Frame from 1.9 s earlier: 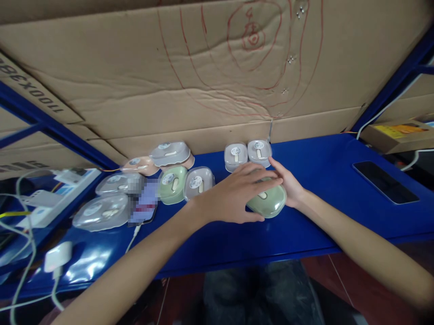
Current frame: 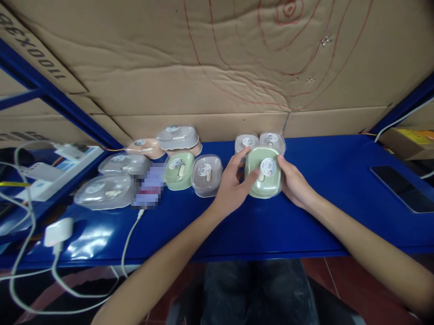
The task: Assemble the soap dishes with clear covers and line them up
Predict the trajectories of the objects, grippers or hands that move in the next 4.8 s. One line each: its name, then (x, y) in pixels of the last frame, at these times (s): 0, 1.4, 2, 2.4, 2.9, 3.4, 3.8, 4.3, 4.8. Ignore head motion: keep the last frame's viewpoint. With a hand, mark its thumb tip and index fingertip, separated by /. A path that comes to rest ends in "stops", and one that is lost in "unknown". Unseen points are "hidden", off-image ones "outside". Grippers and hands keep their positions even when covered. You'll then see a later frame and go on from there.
green soap dish with clear cover: (264, 172) (263, 172) (266, 172) (266, 173) (257, 166) (267, 173) (263, 173) (268, 180) (294, 160)
left hand: (263, 168)/(252, 148) (264, 170)/(253, 147) (272, 183)/(257, 145) (271, 179)/(258, 145) (270, 179)/(259, 162) (265, 173)/(267, 155) (259, 167)/(261, 152) (262, 175)/(262, 157) (249, 170)/(244, 144)
right hand: (276, 152)/(261, 155) (270, 159)/(265, 155) (269, 165)/(264, 155) (266, 176)/(268, 148) (265, 168)/(271, 144) (267, 173)/(264, 149) (265, 171)/(262, 150) (273, 169)/(269, 153) (284, 153)/(285, 138)

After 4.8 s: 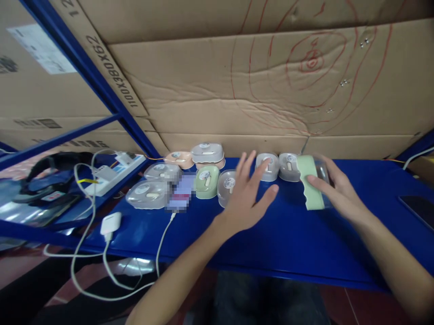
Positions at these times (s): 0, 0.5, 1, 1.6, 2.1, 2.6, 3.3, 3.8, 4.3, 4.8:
green soap dish with clear cover: (314, 181) (325, 196) (339, 188) (332, 170) (329, 170) stops
green soap dish with clear cover: (207, 181) (205, 186) (224, 180) (235, 165) stops
gray soap dish with clear cover: (227, 187) (234, 188) (251, 183) (259, 168) (257, 165) stops
clear soap dish cover: (207, 151) (207, 151) (207, 151) (207, 151) (207, 151) (209, 152) (203, 145) (235, 208) (244, 194) (243, 192)
left hand: (273, 187)/(268, 164) (245, 198)/(231, 177) (261, 196)/(246, 173) (268, 177)/(253, 160) (259, 176)/(254, 160) (224, 151)/(212, 138) (218, 148)/(195, 136) (232, 227)/(250, 202) (239, 212)/(253, 193) (254, 202)/(239, 184)
right hand: (305, 175)/(305, 160) (305, 186)/(327, 173) (323, 177)/(344, 170) (327, 164)/(327, 162) (325, 169)/(329, 160) (334, 164)/(336, 159) (331, 163)/(332, 158) stops

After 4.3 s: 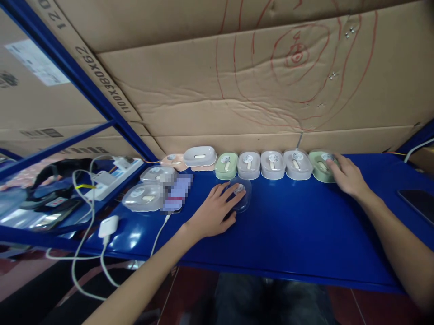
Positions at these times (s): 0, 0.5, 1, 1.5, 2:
clear soap dish cover: (238, 194) (237, 192) (227, 188) (200, 151) (200, 152)
left hand: (232, 212)/(246, 193) (247, 202)/(233, 185) (232, 201)/(226, 177) (193, 167)/(203, 145) (196, 166)/(209, 149)

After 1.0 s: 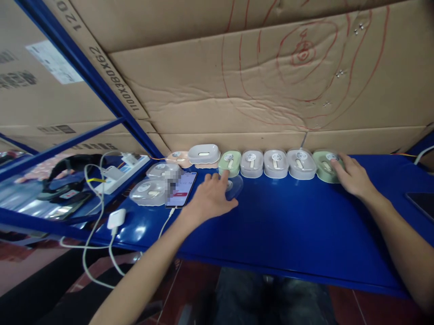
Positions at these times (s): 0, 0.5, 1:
clear soap dish cover: (231, 185) (204, 148) (204, 149)
left hand: (234, 198)/(229, 174) (197, 164)/(208, 143) (200, 163)/(214, 146)

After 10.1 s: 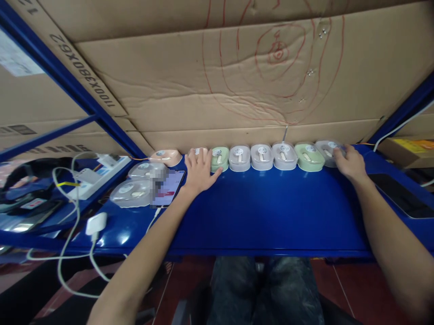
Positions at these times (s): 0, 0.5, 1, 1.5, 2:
clear soap dish cover: (330, 151) (326, 151) (329, 151) (330, 149) (340, 130)
gray soap dish: (330, 154) (326, 154) (328, 155) (330, 152) (337, 134)
left hand: (222, 168)/(211, 151) (225, 167)/(217, 153) (223, 166)/(216, 153) (224, 166)/(216, 152) (236, 157)/(232, 145)
right hand: (335, 149)/(342, 146) (331, 150)/(338, 147) (333, 150)/(340, 147) (323, 158)/(340, 145) (331, 138)/(338, 127)

